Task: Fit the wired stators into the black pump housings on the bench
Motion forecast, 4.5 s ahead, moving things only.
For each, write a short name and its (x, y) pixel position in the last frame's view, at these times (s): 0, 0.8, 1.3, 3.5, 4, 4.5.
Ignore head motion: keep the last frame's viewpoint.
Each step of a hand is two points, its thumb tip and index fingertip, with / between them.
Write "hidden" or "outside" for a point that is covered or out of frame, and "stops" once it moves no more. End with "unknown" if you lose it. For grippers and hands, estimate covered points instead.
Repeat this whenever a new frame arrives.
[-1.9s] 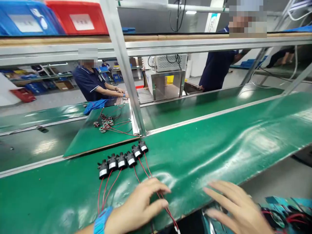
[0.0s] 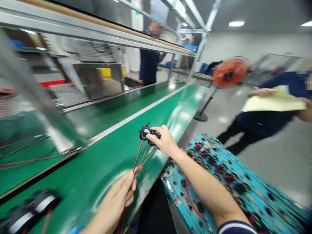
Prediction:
bunch of three black wired pumps: (150, 135) (285, 207) (272, 209) (277, 210) (251, 192) hidden
left hand: (136, 175)/(140, 180) outside unknown
right hand: (147, 137)/(150, 130) (267, 194)/(277, 211) (266, 199)/(259, 199) (291, 214)/(281, 207) (256, 196)/(253, 193) (182, 178)/(177, 168)

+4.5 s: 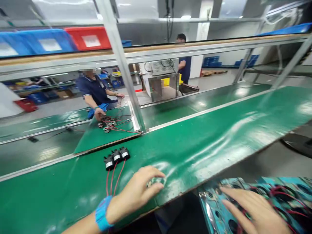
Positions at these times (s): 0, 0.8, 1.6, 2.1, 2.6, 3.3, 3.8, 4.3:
bunch of three black wired pumps: (117, 157) (110, 152) (106, 153) (158, 148) hidden hidden hidden hidden
left hand: (162, 183)/(165, 178) (107, 165)/(106, 157) (107, 163)/(108, 154) unknown
right hand: (227, 208)/(222, 191) (118, 161)/(116, 144) (107, 164)/(113, 151) (154, 153)/(164, 142) unknown

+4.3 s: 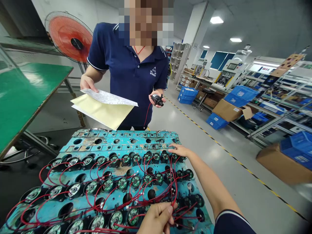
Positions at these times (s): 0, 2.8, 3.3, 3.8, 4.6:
left hand: (173, 205)/(172, 221) (161, 173)/(160, 168) (159, 173)/(158, 170) (155, 170)/(158, 171) (124, 213)/(132, 200)
right hand: (168, 149)/(168, 147) (185, 164)/(183, 168) (189, 167)/(183, 170) (177, 156)/(177, 153) (173, 164)/(174, 166)

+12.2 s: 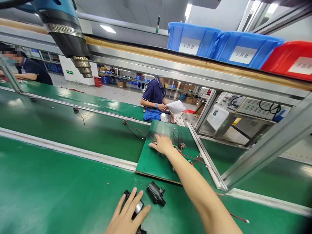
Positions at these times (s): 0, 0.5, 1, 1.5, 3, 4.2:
black pump housing: (140, 231) outside outside outside outside outside
round stator with red wire: (155, 143) (198, 196) outside outside outside outside
left hand: outside/(150, 208) outside/(135, 230) outside outside outside outside
right hand: (151, 145)/(156, 138) (200, 185)/(190, 169) outside outside outside outside

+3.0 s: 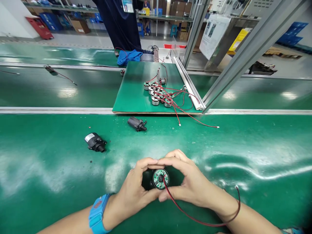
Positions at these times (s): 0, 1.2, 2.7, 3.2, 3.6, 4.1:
black pump housing: (152, 180) (146, 188) (152, 202) stops
black pump housing: (137, 124) (137, 124) (138, 144) (151, 159) (150, 162) (149, 157)
round stator with red wire: (160, 179) (151, 186) hidden hidden hidden hidden
round stator with red wire: (156, 100) (156, 100) (154, 99) (151, 155) (152, 158) (148, 154)
left hand: (164, 190)/(155, 163) (158, 186)/(164, 187) (138, 149)/(138, 138) (157, 164)/(152, 138) (159, 167)/(151, 139) (151, 165)/(159, 162)
right hand: (161, 202)/(156, 164) (163, 191)/(154, 175) (159, 101)/(155, 97) (161, 164)/(156, 147) (153, 171)/(156, 152) (153, 172)/(152, 156)

